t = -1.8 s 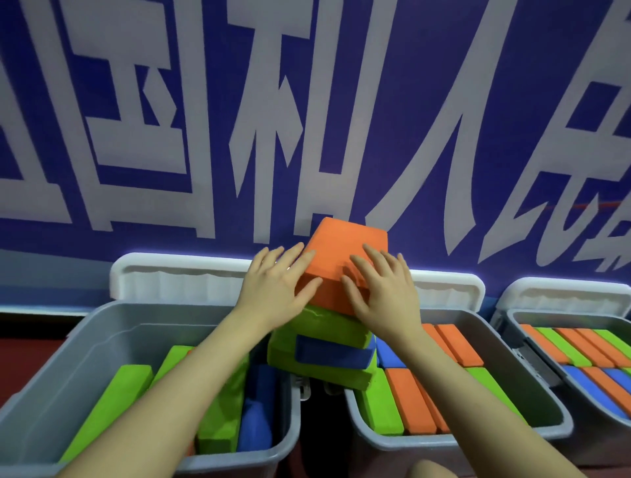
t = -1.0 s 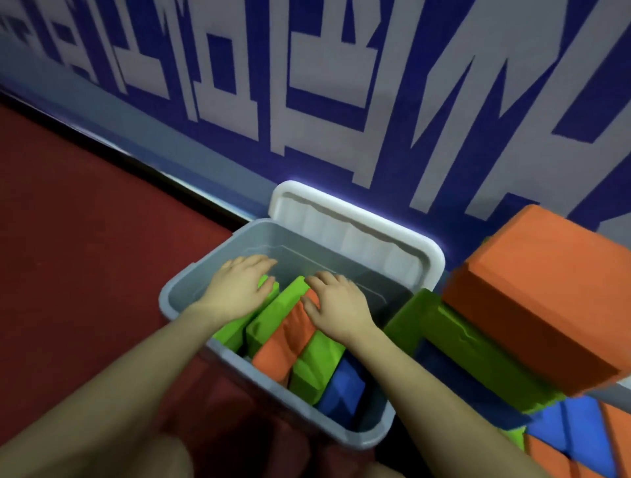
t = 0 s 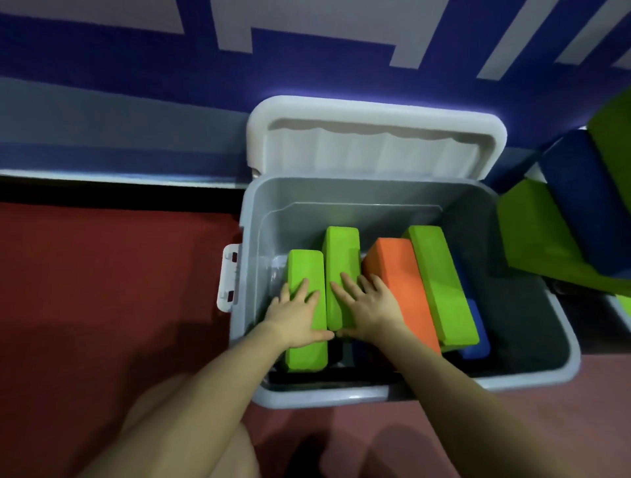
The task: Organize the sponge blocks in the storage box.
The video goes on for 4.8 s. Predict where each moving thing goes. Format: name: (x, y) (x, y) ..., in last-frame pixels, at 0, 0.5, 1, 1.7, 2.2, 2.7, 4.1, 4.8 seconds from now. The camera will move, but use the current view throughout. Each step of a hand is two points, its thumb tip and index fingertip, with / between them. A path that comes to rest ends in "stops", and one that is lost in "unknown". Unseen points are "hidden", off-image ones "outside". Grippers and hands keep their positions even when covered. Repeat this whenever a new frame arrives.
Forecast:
green sponge block: (307, 309) (310, 302) (321, 281) (323, 269) (314, 256) (315, 248) (292, 247) (298, 251)
green sponge block: (342, 276) (345, 273) (352, 277) (354, 287) (348, 254) (348, 249) (328, 245) (336, 245)
left hand: (333, 335)/(318, 285) (319, 364)/(322, 289) (337, 295)/(329, 270) (320, 268)/(313, 238) (327, 301)/(315, 233) (317, 277)/(319, 216) (305, 275)/(301, 216) (384, 288)/(380, 242)
right hand: (333, 330)/(330, 276) (347, 317)/(335, 277) (359, 306)/(352, 282) (357, 259)/(354, 241) (348, 280)/(352, 246) (342, 306)/(342, 246) (323, 299)/(314, 239) (414, 291)/(416, 262)

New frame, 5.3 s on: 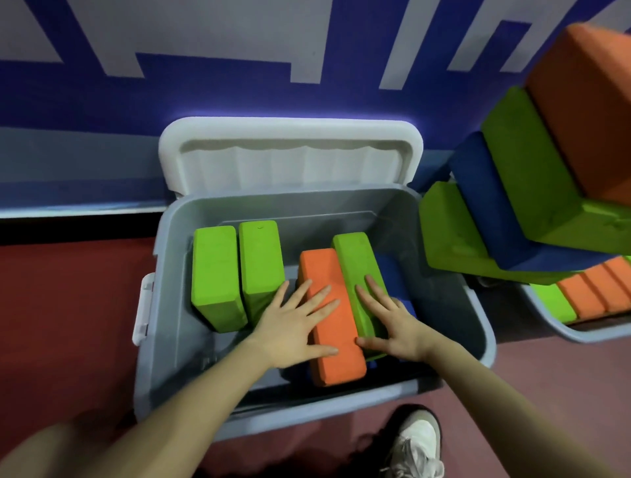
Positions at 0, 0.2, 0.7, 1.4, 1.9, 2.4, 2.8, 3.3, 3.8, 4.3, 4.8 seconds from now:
orange sponge block: (330, 315) (334, 316) (324, 301) (329, 286) (318, 269) (311, 266) (316, 272) (278, 296) (177, 346) (167, 353) (183, 348)
green sponge block: (362, 291) (365, 292) (364, 286) (373, 301) (362, 286) (358, 272) (375, 271) (363, 293) (278, 354) (249, 365) (261, 350)
left hand: (339, 350)/(341, 295) (347, 354)/(342, 310) (347, 347)/(339, 301) (340, 279)/(328, 250) (342, 293)/(328, 237) (337, 289)/(319, 231) (346, 283)/(328, 233) (316, 269)/(284, 202) (200, 284)/(158, 216) (195, 311)/(155, 251) (214, 337)/(186, 280)
right hand: (353, 346)/(357, 283) (372, 367)/(362, 288) (358, 323)/(352, 283) (377, 272)/(381, 253) (335, 307)/(372, 246) (330, 298)/(359, 242) (351, 300)/(366, 246) (325, 286)/(342, 215) (230, 326)/(249, 230) (207, 358)/(221, 260) (236, 373)/(237, 298)

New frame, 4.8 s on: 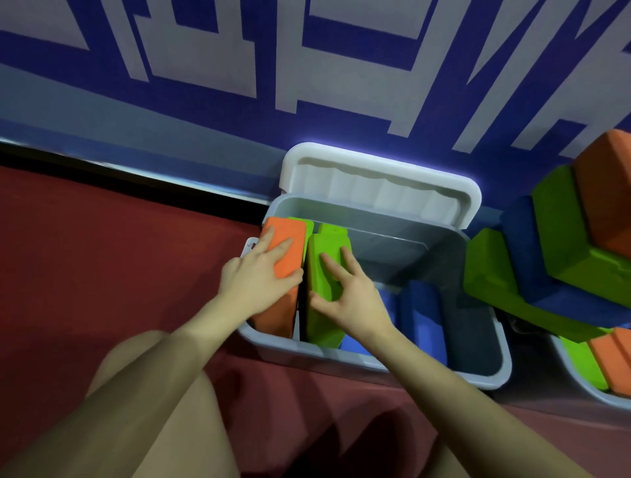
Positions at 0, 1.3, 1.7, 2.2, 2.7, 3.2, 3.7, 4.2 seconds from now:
orange sponge block: (280, 271) (291, 300) (297, 303) (287, 305) (292, 307) (292, 304) stops
green sponge block: (328, 286) (330, 312) (332, 314) (322, 311) stops
left hand: (303, 267)/(295, 230) (305, 271)/(302, 263) (311, 279)/(308, 267) (299, 281)/(296, 266) (305, 285)/(296, 267) (302, 283)/(292, 265) (301, 279)/(296, 260) (302, 277)/(298, 258)
right hand: (309, 294)/(320, 252) (315, 270)/(326, 254) (320, 274)/(328, 257) (318, 269)/(320, 251) (304, 246)/(303, 229) (306, 246)/(305, 227) (307, 240)/(307, 222) (320, 273)/(327, 255)

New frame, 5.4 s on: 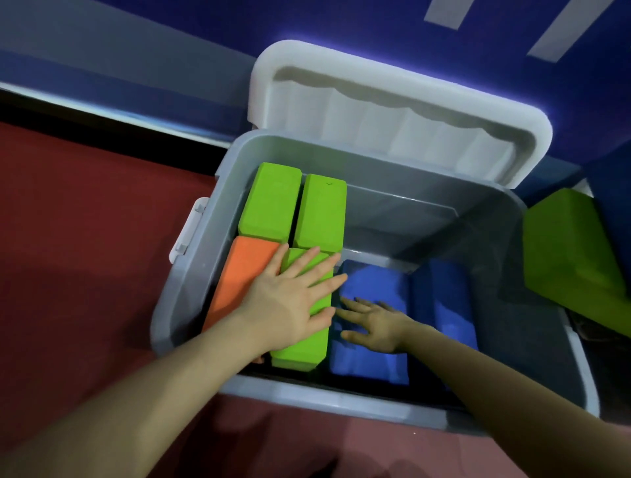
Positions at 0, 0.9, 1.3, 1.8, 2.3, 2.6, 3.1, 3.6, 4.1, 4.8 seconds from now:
blue sponge block: (371, 321) (382, 291) (387, 281) (391, 267) (392, 292) (380, 247) (371, 233) (380, 231) stops
blue sponge block: (446, 304) (446, 304) (446, 304) (446, 304) (446, 304) (446, 304) (446, 304) (433, 316) (425, 313) (418, 318)
left hand: (333, 310)/(339, 279) (350, 298)/(355, 262) (369, 301)/(381, 270) (368, 278)/(368, 239) (367, 277)/(368, 241) (347, 258)/(347, 225) (343, 258)/(353, 222) (370, 274)/(369, 233) (376, 274)/(377, 235) (381, 301)/(408, 279)
right hand: (342, 334)/(335, 304) (373, 294)/(372, 266) (379, 309)/(391, 259) (388, 298)/(385, 255) (381, 313)/(401, 252) (369, 257)/(385, 221) (365, 233)/(364, 213) (404, 337)/(419, 291) (391, 342)/(412, 286) (401, 312)/(413, 286)

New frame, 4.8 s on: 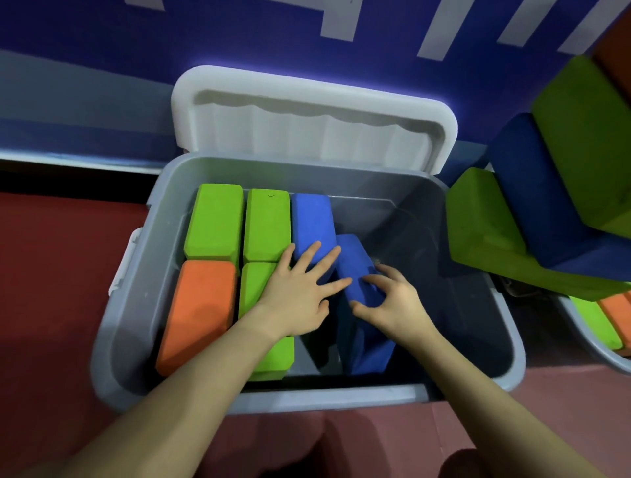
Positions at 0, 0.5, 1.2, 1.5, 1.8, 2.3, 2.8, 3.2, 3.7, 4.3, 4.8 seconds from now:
blue sponge block: (314, 231) (314, 231) (314, 231) (314, 231) (314, 231) (309, 239) (308, 241) (305, 237) (305, 238) (312, 272) (312, 272)
blue sponge block: (363, 306) (361, 308) (357, 283) (354, 258) (358, 259) (347, 249) (347, 248) (344, 244) (346, 247) (384, 277) (384, 277)
orange sponge block: (616, 54) (616, 54) (616, 54) (616, 54) (616, 54) (616, 54) (616, 54) (616, 54) (616, 54) (616, 54) outside
left hand: (331, 296)/(353, 271) (333, 300)/(354, 276) (312, 274)/(319, 235) (309, 278)/(310, 242) (309, 270)/(314, 233) (317, 264)/(317, 225) (321, 275)/(324, 209) (321, 269)/(324, 210) (322, 272)/(321, 211) (472, 37)/outside outside
right hand: (351, 303)/(360, 276) (346, 351)/(354, 283) (357, 256)/(373, 240) (340, 266)/(354, 221) (334, 272)/(353, 237) (337, 279)/(343, 220) (336, 280)/(343, 224) (334, 271)/(340, 221) (330, 274)/(336, 220) (579, 36)/outside outside

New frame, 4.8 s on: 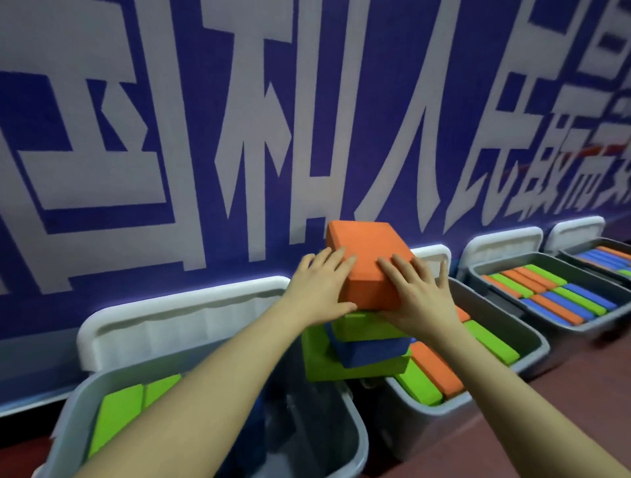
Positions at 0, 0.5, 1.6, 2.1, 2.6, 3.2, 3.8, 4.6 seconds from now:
orange sponge block: (367, 261) (343, 244) (259, 282) (161, 329) (150, 386) (145, 389) (215, 403) (210, 453)
green sponge block: (365, 326) (365, 326) (339, 285) (217, 316) (196, 380) (192, 385) (274, 416) (264, 447)
left hand: (358, 300)/(356, 246) (340, 312)/(350, 241) (262, 301)/(248, 280) (146, 330)/(129, 316) (136, 383)/(118, 368) (144, 375)/(138, 329) (201, 371)/(185, 344) (230, 457)/(217, 420)
right hand: (381, 328)/(382, 267) (363, 307)/(367, 251) (320, 325)/(332, 275) (199, 309)/(215, 273) (183, 359)/(190, 310) (198, 381)/(184, 330) (259, 380)/(262, 341) (251, 446)/(256, 404)

